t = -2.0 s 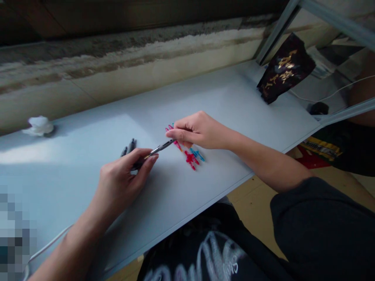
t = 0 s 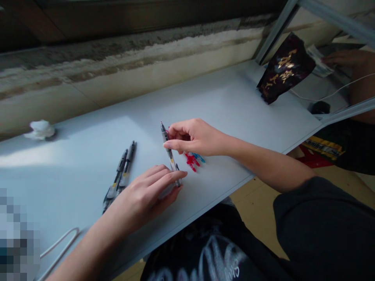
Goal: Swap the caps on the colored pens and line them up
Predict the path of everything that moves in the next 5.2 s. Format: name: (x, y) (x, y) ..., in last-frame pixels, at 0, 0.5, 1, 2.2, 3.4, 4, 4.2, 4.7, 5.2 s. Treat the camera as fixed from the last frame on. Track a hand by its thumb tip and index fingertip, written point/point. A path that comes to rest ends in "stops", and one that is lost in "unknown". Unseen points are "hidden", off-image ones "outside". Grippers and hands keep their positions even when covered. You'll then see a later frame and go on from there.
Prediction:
left hand: (177, 186)/(186, 178) (177, 185)/(185, 181) (176, 186)/(184, 184) (178, 186)/(185, 182) (173, 182)/(182, 184) (175, 180)/(183, 182) (174, 181)/(182, 182) (183, 188)/(190, 186) (179, 178)/(189, 166)
right hand: (161, 151)/(172, 148) (165, 152)/(171, 150) (165, 154)/(172, 150) (164, 152)/(171, 149) (165, 152)/(171, 148) (164, 152)/(172, 148) (165, 152)/(172, 149) (166, 152)/(174, 153) (169, 150)/(174, 151)

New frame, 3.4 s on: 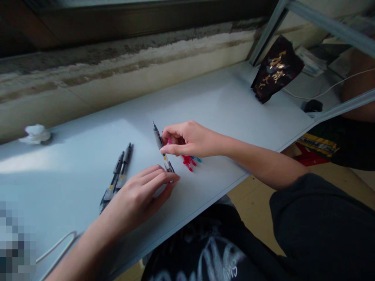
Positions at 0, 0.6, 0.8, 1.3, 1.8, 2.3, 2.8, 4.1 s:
black pen with grey grip: (163, 152) (164, 152) (163, 152) (170, 161) (170, 155) stops
black pen with grey grip: (122, 173) (122, 173) (122, 173) (122, 173) (122, 173) (122, 173) (130, 166) (166, 170)
left hand: (169, 182)/(178, 184) (171, 181)/(179, 181) (170, 181)/(178, 182) (180, 188)/(186, 186) (175, 178)/(185, 166) (137, 158)/(128, 165) (136, 163)/(134, 162) (157, 173)/(151, 201)
right hand: (160, 153)/(167, 149) (159, 152)/(167, 149) (160, 152)/(168, 149) (162, 153)/(170, 153) (165, 151)/(171, 151) (169, 152)/(171, 154) (165, 151)/(171, 152) (156, 175)/(182, 162)

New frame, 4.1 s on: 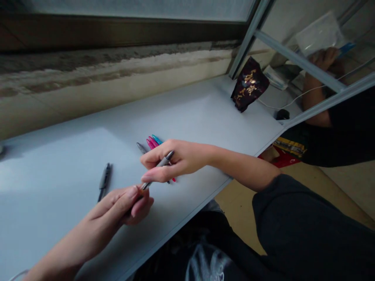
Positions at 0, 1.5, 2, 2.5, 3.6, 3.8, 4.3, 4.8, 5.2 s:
black pen with grey grip: (146, 183) (137, 163) (134, 165) (135, 162) (133, 170) (128, 171) (127, 170) (123, 175) (142, 173)
left hand: (139, 187)/(132, 218) (136, 171)/(142, 175) (137, 178)/(143, 162) (136, 181)/(143, 165) (138, 177)/(142, 172) (136, 176)/(141, 168) (135, 176)/(141, 166) (135, 177)/(139, 170) (156, 197)/(161, 179)
right hand: (137, 189)/(166, 173) (148, 159)/(143, 137) (146, 150)/(148, 136) (144, 151)/(147, 139) (146, 166)/(148, 154) (145, 153)/(163, 157) (142, 159)/(158, 158) (141, 161)/(166, 162) (136, 146)/(165, 153)

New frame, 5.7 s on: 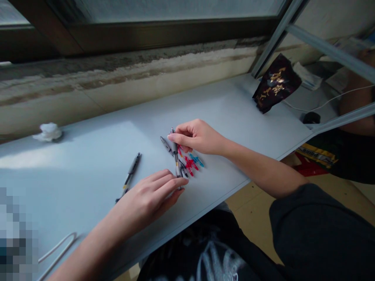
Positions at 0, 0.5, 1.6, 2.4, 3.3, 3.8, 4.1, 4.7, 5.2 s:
black pen with grey grip: (176, 158) (171, 155) (171, 158) (169, 158) (172, 156) stops
left hand: (179, 190)/(188, 187) (176, 187)/(184, 181) (175, 186)/(184, 184) (176, 186)/(183, 185) (175, 185)/(185, 186) (180, 188)/(188, 187) (180, 186)/(189, 179) stops
right hand: (163, 140)/(184, 147) (165, 150)/(174, 149) (165, 158)/(170, 155) (165, 158)/(172, 155) (165, 153)/(162, 130) (164, 153)/(163, 131) (164, 152)/(162, 130) (165, 153)/(161, 131) (164, 151)/(161, 127)

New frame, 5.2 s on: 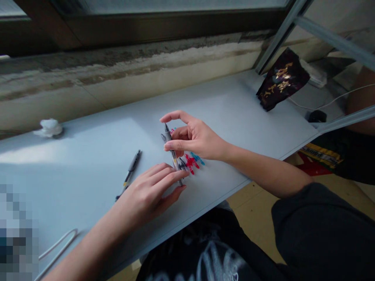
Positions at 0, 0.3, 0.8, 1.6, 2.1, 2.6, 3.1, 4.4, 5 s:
black pen with grey grip: (173, 155) (174, 155) (174, 155) (173, 156) (67, 151) (62, 160) (30, 153) stops
black pen with grey grip: (129, 175) (129, 175) (129, 175) (129, 175) (129, 175) (129, 175) (153, 163) (154, 161) (155, 156)
left hand: (181, 184)/(188, 176) (180, 184)/(189, 176) (180, 183)/(189, 177) (181, 186)/(188, 179) (111, 156)/(101, 155) (88, 156)/(76, 156) (154, 165)/(155, 165) (152, 163)/(152, 177) (150, 161)/(153, 171)
right hand: (164, 149)/(162, 124) (163, 150)/(162, 126) (163, 150)/(163, 126) (162, 151)/(165, 127) (166, 140)/(167, 132) (165, 148)/(170, 150) (156, 170)/(183, 162) (161, 152)/(177, 149) (167, 150)/(169, 140)

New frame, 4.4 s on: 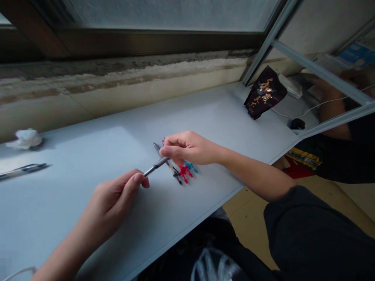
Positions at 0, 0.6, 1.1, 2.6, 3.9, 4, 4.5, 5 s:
black pen with grey grip: (146, 173) (148, 168) (156, 169) (154, 169) (148, 169) (148, 169) (161, 180) (163, 181)
left hand: (144, 174)/(144, 189) (142, 172)/(145, 183) (154, 180)/(158, 183) (151, 180)/(155, 177) (149, 177)/(151, 174) (148, 178)/(151, 175) (164, 204)/(175, 190) (169, 201)/(175, 186)
right hand: (154, 163)/(170, 159) (160, 161)/(162, 150) (166, 154)/(162, 147) (164, 161)/(167, 154) (157, 154)/(175, 159) (155, 155)/(179, 158) (153, 153)/(175, 156) (147, 154)/(164, 155)

